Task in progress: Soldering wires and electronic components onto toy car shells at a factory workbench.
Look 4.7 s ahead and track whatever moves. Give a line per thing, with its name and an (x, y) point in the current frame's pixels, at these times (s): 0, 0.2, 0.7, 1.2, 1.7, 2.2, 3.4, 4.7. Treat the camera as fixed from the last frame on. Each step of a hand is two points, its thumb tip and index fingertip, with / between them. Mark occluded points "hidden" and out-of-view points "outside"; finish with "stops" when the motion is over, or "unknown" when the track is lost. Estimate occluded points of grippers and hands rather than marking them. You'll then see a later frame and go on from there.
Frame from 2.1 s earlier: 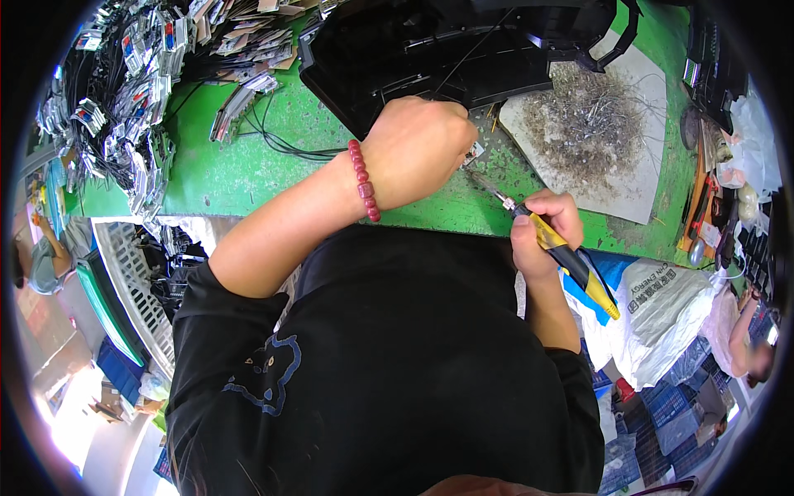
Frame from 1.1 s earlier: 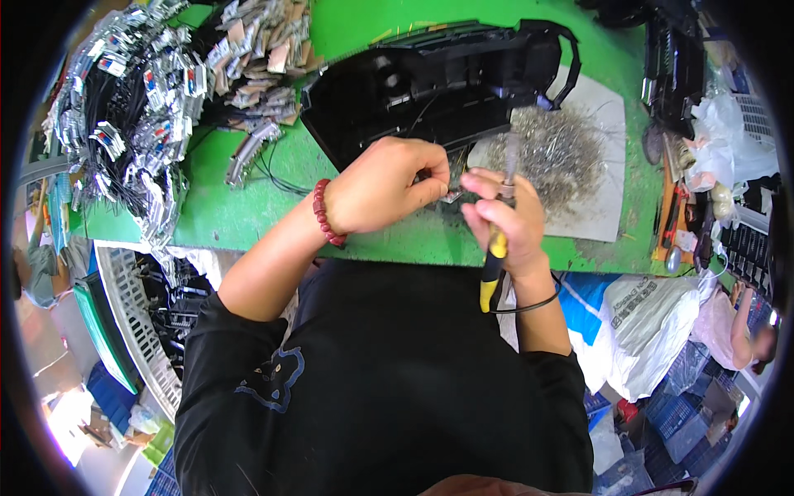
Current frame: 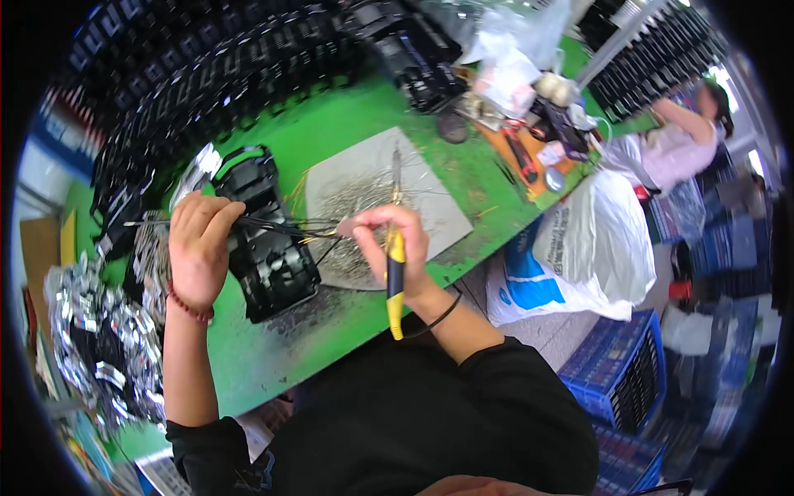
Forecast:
yellow and black soldering iron: (396, 258) (403, 260) (357, 286) (384, 275) (425, 252) (374, 282) (382, 297) (374, 296)
black toy car shell: (264, 236) (269, 235) (260, 244) (280, 239) (265, 234) outside outside outside
small circuit board with several wires: (346, 228) (356, 237) (345, 247) (336, 256) (328, 263) hidden hidden hidden
silver light bar with black wires: (198, 170) (256, 174) (243, 187) (233, 185) (222, 184) outside outside outside
left hand: (225, 228)/(234, 214) (261, 232)/(272, 221) (243, 227)/(211, 196) (269, 208)/(273, 175) (224, 216)/(204, 189) outside outside outside
right hand: (359, 228)/(375, 214) (368, 235)/(382, 223) (311, 269)/(302, 253) (338, 259)/(337, 235) (383, 227)/(377, 200) (324, 272)/(316, 241) (329, 285)/(322, 261) (323, 289)/(317, 268)

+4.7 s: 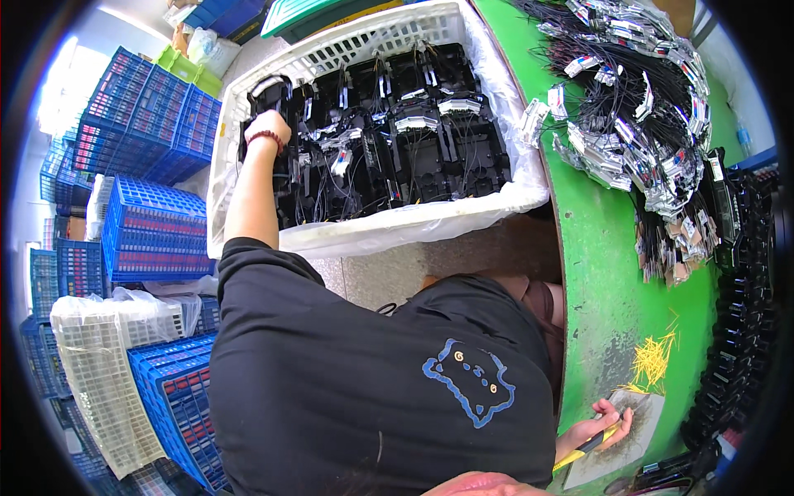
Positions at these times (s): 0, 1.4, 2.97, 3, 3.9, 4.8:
yellow and black soldering iron: (592, 443) (592, 440) (592, 442) (592, 443) (597, 442) (552, 458)
black toy car shell: (270, 136) (263, 191) (263, 191) (263, 191) (263, 191) hidden
left hand: (280, 128)/(277, 130) (381, 152)/(366, 149) (296, 186)/(285, 183) (299, 185)/(289, 182) (292, 188)/(287, 195) (319, 138)/(314, 135)
right hand: (619, 412)/(629, 408) (617, 410)/(627, 406) (617, 409)/(627, 406) (617, 409)/(627, 407) (628, 405)/(642, 400) (586, 433)/(597, 433)

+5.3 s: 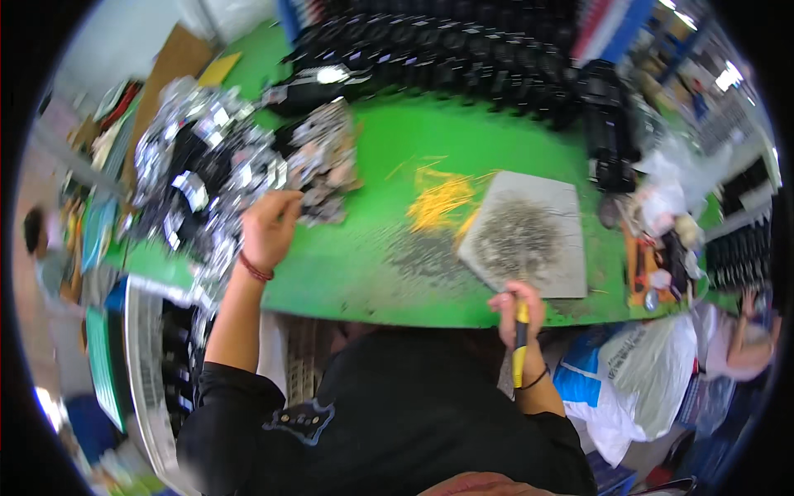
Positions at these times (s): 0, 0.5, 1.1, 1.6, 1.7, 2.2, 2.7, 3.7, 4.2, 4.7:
yellow and black soldering iron: (521, 330) (489, 309) (481, 307) (500, 282) (495, 281) (495, 289) (486, 289) (512, 285) (488, 283) (474, 288)
small square circuit board with black wire: hidden hidden (461, 264) (460, 251) (458, 249) (459, 261) (456, 262) (447, 252) (457, 253) (457, 253)
left hand: (286, 210)/(286, 198) (284, 153)/(286, 140) (458, 253)/(457, 225) (448, 259)/(444, 260) (447, 259)/(441, 262) (451, 265)/(443, 271) (449, 270)/(441, 271) (436, 250)/(440, 253) (446, 256)/(445, 258) (447, 252)/(444, 252)
right hand: (499, 296)/(504, 284) (474, 281)/(483, 270) (452, 275)/(464, 259) (469, 256)/(488, 236) (466, 255)/(484, 233) (465, 266)/(484, 252) (465, 262)/(481, 244) (493, 255)/(498, 237) (462, 262)/(467, 245) (465, 263)/(468, 257)

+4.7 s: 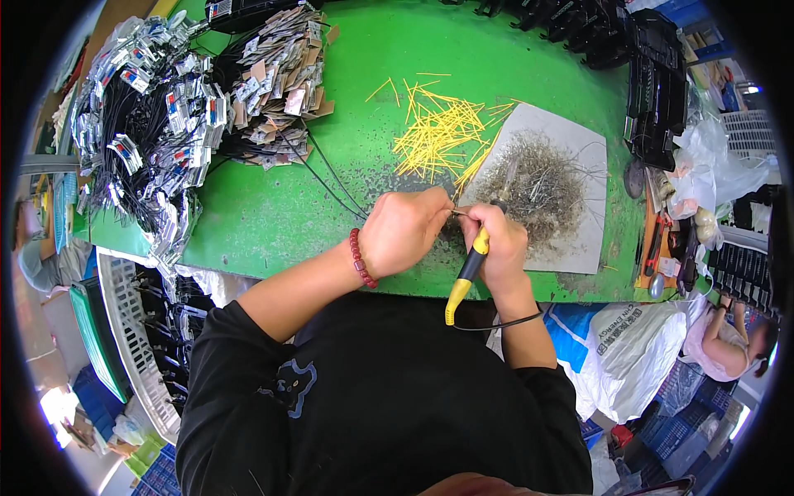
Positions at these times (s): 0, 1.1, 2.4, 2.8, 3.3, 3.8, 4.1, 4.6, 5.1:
yellow and black soldering iron: (475, 257) (543, 285) (598, 288) (575, 282) (578, 283) (567, 280) (570, 281) (565, 273) (492, 274)
small square circuit board with black wire: (458, 213) (515, 233) (429, 219) stops
loose black wire: (333, 169) (185, 37) hidden hidden hidden hidden hidden hidden hidden
short yellow wire: hidden hidden hidden hidden hidden hidden hidden (401, 162) (421, 244)
left hand: (445, 209)/(441, 207) (283, 45)/(287, 25) (424, 152)/(422, 150) (434, 142)/(434, 134) (425, 139)/(429, 124) (420, 157)/(411, 147) (414, 152)/(409, 148) (393, 164)/(391, 159) (394, 240)/(395, 240)
right hand: (466, 221)/(472, 218) (512, 244)/(532, 236) (599, 273)/(595, 239) (559, 255)/(566, 248) (559, 263)/(568, 255) (545, 254)/(554, 248) (551, 256)/(557, 250) (545, 252)/(556, 242) (461, 256)/(477, 229)

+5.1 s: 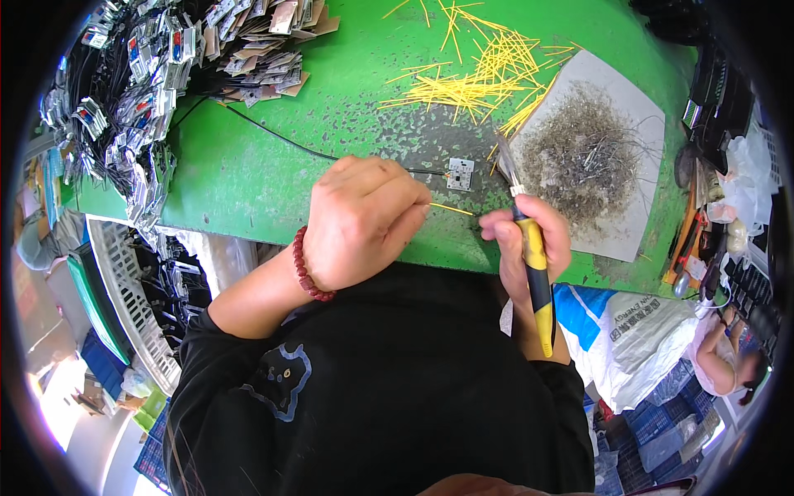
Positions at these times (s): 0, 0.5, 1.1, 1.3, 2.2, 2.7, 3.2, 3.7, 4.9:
yellow and black soldering iron: (533, 258) (515, 263) (553, 270) (543, 271) (552, 263) (548, 264) (568, 263) (531, 262) (620, 292)
small square circuit board with black wire: (460, 174) (460, 174) (460, 174) (460, 174) (460, 174) (460, 174) (456, 186) (381, 182) (392, 173)
short yellow wire: (449, 208) (463, 223) (450, 183) (451, 184) (450, 188) (450, 189) (424, 187) (352, 185) (359, 183)
left hand: (414, 200)/(416, 201) (447, 225)/(443, 221) (437, 182)/(434, 183) (437, 181)/(434, 183) (437, 182)/(436, 183) (434, 193)/(443, 179) (395, 185)/(393, 180) (331, 183)/(325, 180) (356, 136)/(357, 133)
right hand: (498, 229)/(522, 197) (470, 222)/(489, 199) (521, 241)/(548, 232) (506, 242)/(535, 234) (521, 242)/(550, 231) (518, 251)/(548, 235) (551, 228)/(568, 220) (495, 229)/(529, 217) (613, 264)/(618, 258)

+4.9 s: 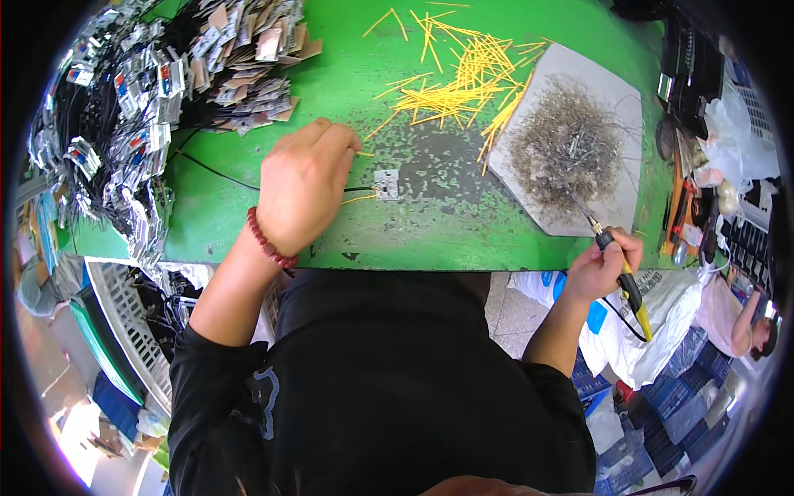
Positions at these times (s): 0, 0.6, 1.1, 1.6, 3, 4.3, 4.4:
yellow and black soldering iron: (620, 269) (609, 254) (537, 255) (499, 253) (475, 234) (542, 261) (551, 255)
short yellow wire: (363, 154) (396, 198) (379, 203) (381, 199) (355, 207) stops
silver light bar with black wires: hidden hidden hidden hidden (159, 172) (367, 109) (346, 106)
left hand: (350, 154)/(350, 151) (382, 200)/(381, 197) (367, 205)/(363, 204) (371, 201)/(366, 201) (145, 186)/(127, 176) (299, 152)/(315, 78) (299, 148)/(310, 88)
right hand: (610, 243)/(614, 237) (597, 221)/(600, 217) (506, 244)/(519, 226) (457, 239)/(477, 223) (442, 199)/(447, 171) (459, 157)/(520, 113) (466, 158)/(520, 122)

